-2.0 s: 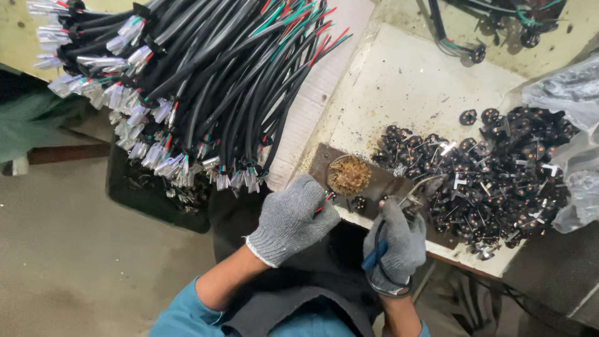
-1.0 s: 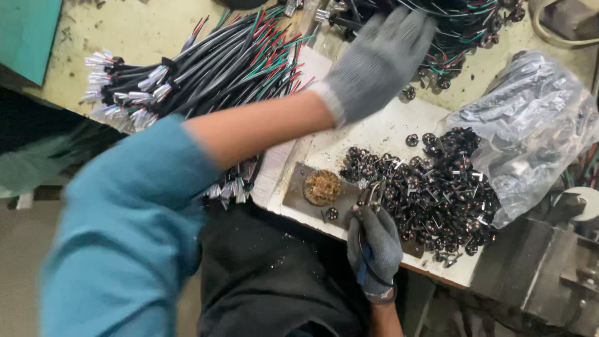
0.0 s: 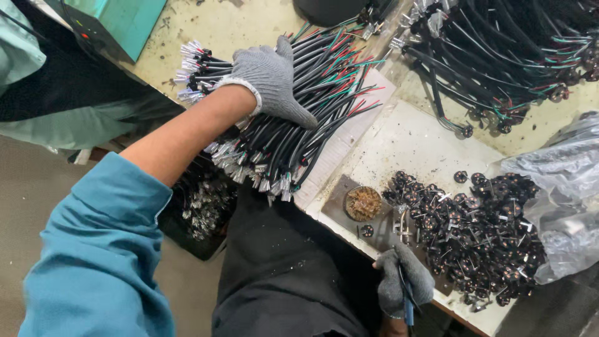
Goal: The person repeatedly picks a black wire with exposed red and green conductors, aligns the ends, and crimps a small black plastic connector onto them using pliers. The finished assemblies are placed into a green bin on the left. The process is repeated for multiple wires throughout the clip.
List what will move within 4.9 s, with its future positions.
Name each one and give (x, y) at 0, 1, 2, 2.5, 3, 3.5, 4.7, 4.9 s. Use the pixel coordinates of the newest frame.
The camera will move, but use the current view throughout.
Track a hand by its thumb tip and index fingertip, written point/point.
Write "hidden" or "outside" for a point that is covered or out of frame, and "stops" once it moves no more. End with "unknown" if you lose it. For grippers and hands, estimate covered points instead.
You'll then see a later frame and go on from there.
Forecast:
blue-handled soldering iron: (403, 271) (415, 280) (434, 292) (403, 289) (401, 277) (390, 275) (379, 263) (378, 270)
bundle of black cables with clear terminals: (279, 114) (296, 130) (290, 137) stops
black cable with red and green leads: hidden hidden (357, 299) (345, 269) (355, 260) (342, 273) (347, 229) (343, 228)
left hand: (316, 132)/(279, 34) (323, 107)/(292, 87) (341, 296)/(342, 292) (339, 273)/(344, 270) (352, 260)/(354, 262) (349, 261)/(348, 268) (351, 227)/(345, 222) (352, 226)/(345, 221)
right hand: (392, 259)/(402, 244) (397, 264)/(409, 244) (393, 272)/(417, 272) (379, 272)/(397, 263) (368, 269)/(399, 254) (364, 272)/(393, 253) (366, 247)/(381, 238) (364, 249)/(377, 242)

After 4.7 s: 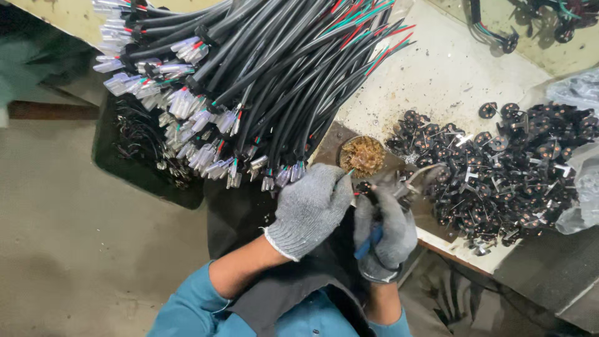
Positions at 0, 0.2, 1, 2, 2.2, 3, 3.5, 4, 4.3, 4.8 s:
blue-handled soldering iron: (380, 220) (379, 226) (392, 256) (415, 249) (408, 253) (392, 253) (393, 252) (490, 283) (457, 265) (425, 238)
black cable with red and green leads: (343, 187) (338, 186) (352, 205) (346, 201) (348, 201) (347, 196) stops
left hand: (347, 184)/(340, 179) (349, 183)/(340, 178) (352, 204)/(346, 195) (353, 202)/(343, 199) (355, 204)/(342, 201) (357, 201)/(345, 198) (355, 200)/(344, 196) stops
right hand: (364, 202)/(384, 193) (362, 203)/(377, 195) (382, 249)/(386, 235) (396, 240)/(393, 226) (392, 244)/(395, 231) (380, 235)/(380, 226) (384, 230)/(380, 221) (426, 234)/(433, 223) (441, 229)/(451, 219) (411, 228)/(415, 216)

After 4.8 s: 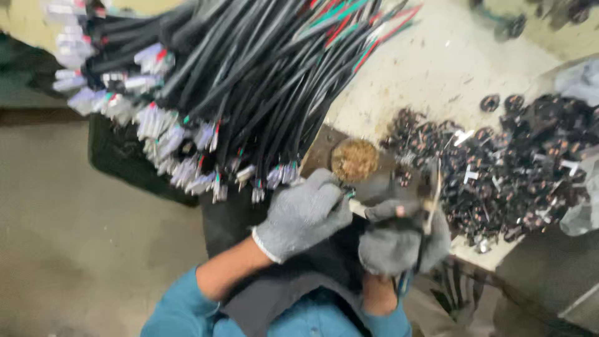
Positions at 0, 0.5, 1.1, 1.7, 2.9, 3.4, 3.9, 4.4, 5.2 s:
blue-handled soldering iron: (423, 239) (423, 243) (392, 252) (394, 252) (443, 251) (414, 239) (395, 231) (401, 230) (390, 245)
black cable with red and green leads: (343, 199) (343, 199) (343, 199) (344, 199) (334, 198) (338, 198) (336, 199) (318, 219) (338, 226)
small round black connector: (349, 192) (349, 192) (349, 192) (349, 192) (340, 191) (345, 193) (347, 195) (330, 208) (343, 209)
left hand: (346, 200)/(334, 200) (348, 202)/(335, 201) (350, 203)/(335, 201) (350, 204)/(334, 203) (339, 196)/(326, 198) (342, 198)/(332, 196) (342, 201)/(331, 197) (332, 217)/(321, 212) (339, 240)/(338, 226)
right hand: (408, 229)/(413, 216) (409, 236)/(424, 216) (382, 238)/(382, 224) (384, 240)/(383, 228) (431, 240)/(442, 209) (407, 231)/(441, 216) (380, 211)/(382, 198) (388, 216)/(403, 198) (356, 236)/(387, 223)

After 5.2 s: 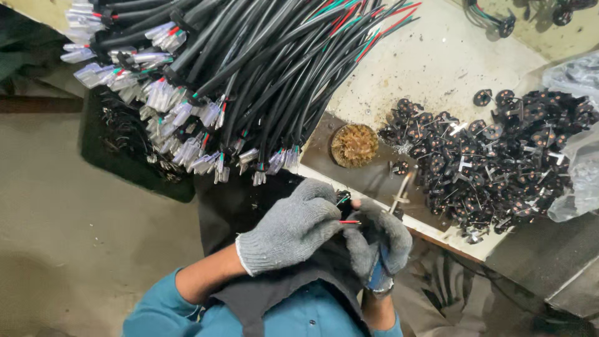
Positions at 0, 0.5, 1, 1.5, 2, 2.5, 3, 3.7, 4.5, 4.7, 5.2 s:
blue-handled soldering iron: (387, 234) (386, 230) (409, 225) (374, 218) (371, 213) (364, 216) (368, 212) (393, 240) (385, 240) (385, 239) (401, 230)
black cable with red and green leads: (337, 215) (342, 215) (336, 180) (328, 201) (335, 184) (336, 179) (332, 185) (336, 184) stops
small round black connector: (343, 198) (346, 203) (345, 194) (344, 186) (344, 178) stops
left hand: (338, 229)/(337, 215) (341, 225)/(341, 214) (345, 181)/(335, 177) (335, 199)/(333, 191) (335, 188)/(332, 177) (337, 186)/(332, 179) (338, 192)/(331, 180) (342, 194)/(331, 184) stops
right hand: (354, 227)/(385, 212) (351, 226)/(381, 208) (381, 203)/(415, 207) (342, 208)/(364, 197) (348, 191)/(369, 188) (341, 190)/(351, 188) (347, 188)/(354, 190) (382, 228)/(384, 211) (370, 227)/(370, 215) (372, 222)/(374, 211) (374, 216)/(378, 207)

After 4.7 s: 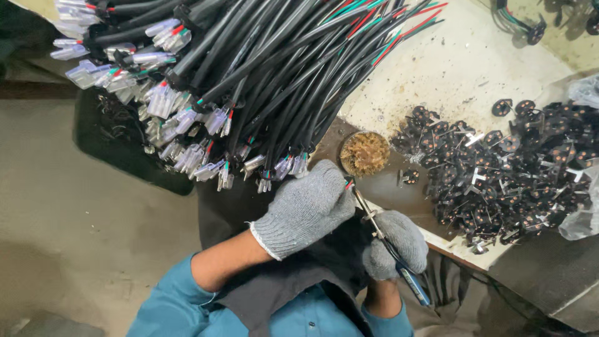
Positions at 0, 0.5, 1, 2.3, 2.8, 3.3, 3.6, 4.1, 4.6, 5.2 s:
blue-handled soldering iron: (389, 247) (406, 238) (396, 245) (399, 239) (463, 286) (405, 210) (430, 197) (429, 239) (388, 223) (391, 226)
black cable with red and green leads: (344, 191) (345, 188) (346, 190) (340, 189) (339, 190) (343, 190) (334, 188) stops
small round black connector: (410, 176) (410, 176) (410, 176) (410, 176) (410, 176) (403, 181) (371, 185) stops
small round black connector: hidden hidden hidden hidden hidden hidden hidden (410, 192) (388, 193) (396, 188)
left hand: (351, 197)/(337, 190) (351, 198)/(337, 189) (354, 199)/(338, 191) (349, 199)/(335, 192) (347, 192)/(336, 188) (352, 195)/(339, 187) (346, 189)/(333, 183) (344, 192)/(332, 187) (342, 192)/(331, 187) (342, 185)/(332, 182)
right hand: (377, 229)/(379, 217) (378, 222)/(383, 213) (380, 234)/(381, 217) (379, 228)/(375, 215) (449, 232)/(463, 236) (390, 196)/(403, 188) (407, 163)/(435, 154) (422, 203)/(441, 197) (385, 199)/(396, 192) (381, 203)/(389, 189)

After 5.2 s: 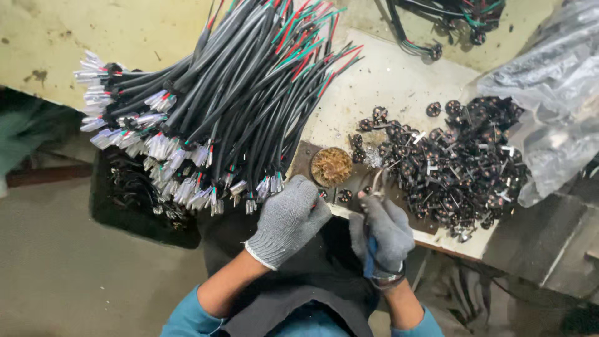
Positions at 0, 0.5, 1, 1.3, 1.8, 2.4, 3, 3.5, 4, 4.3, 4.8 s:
blue-handled soldering iron: (371, 227) (374, 226) (376, 230) (371, 218) (369, 222) (417, 266) (448, 248) (394, 246) (381, 224) (382, 224) (393, 231)
bundle of black cables with clear terminals: (223, 108) (223, 108) (223, 108) (223, 108) (220, 92) stops
black cable with red and green leads: (314, 204) (293, 253) hidden hidden hidden hidden hidden hidden hidden hidden hidden
black cable with red and green leads: hidden hidden hidden hidden hidden hidden (310, 237) (333, 226) (338, 229) (325, 231) (320, 226)
small round black connector: (321, 194) (302, 214) hidden hidden hidden hidden hidden hidden hidden hidden hidden
left hand: (322, 200)/(312, 198) (293, 262)/(301, 245) unknown
right hand: (358, 209)/(360, 194) (362, 204)/(365, 196) (364, 198)/(368, 190) (362, 194)/(365, 187) (363, 196)/(366, 187) (395, 235)/(390, 228) (388, 235)/(397, 228) (380, 223)/(396, 216) (349, 231)/(372, 206) (345, 228)/(376, 207) (355, 219)/(389, 208)

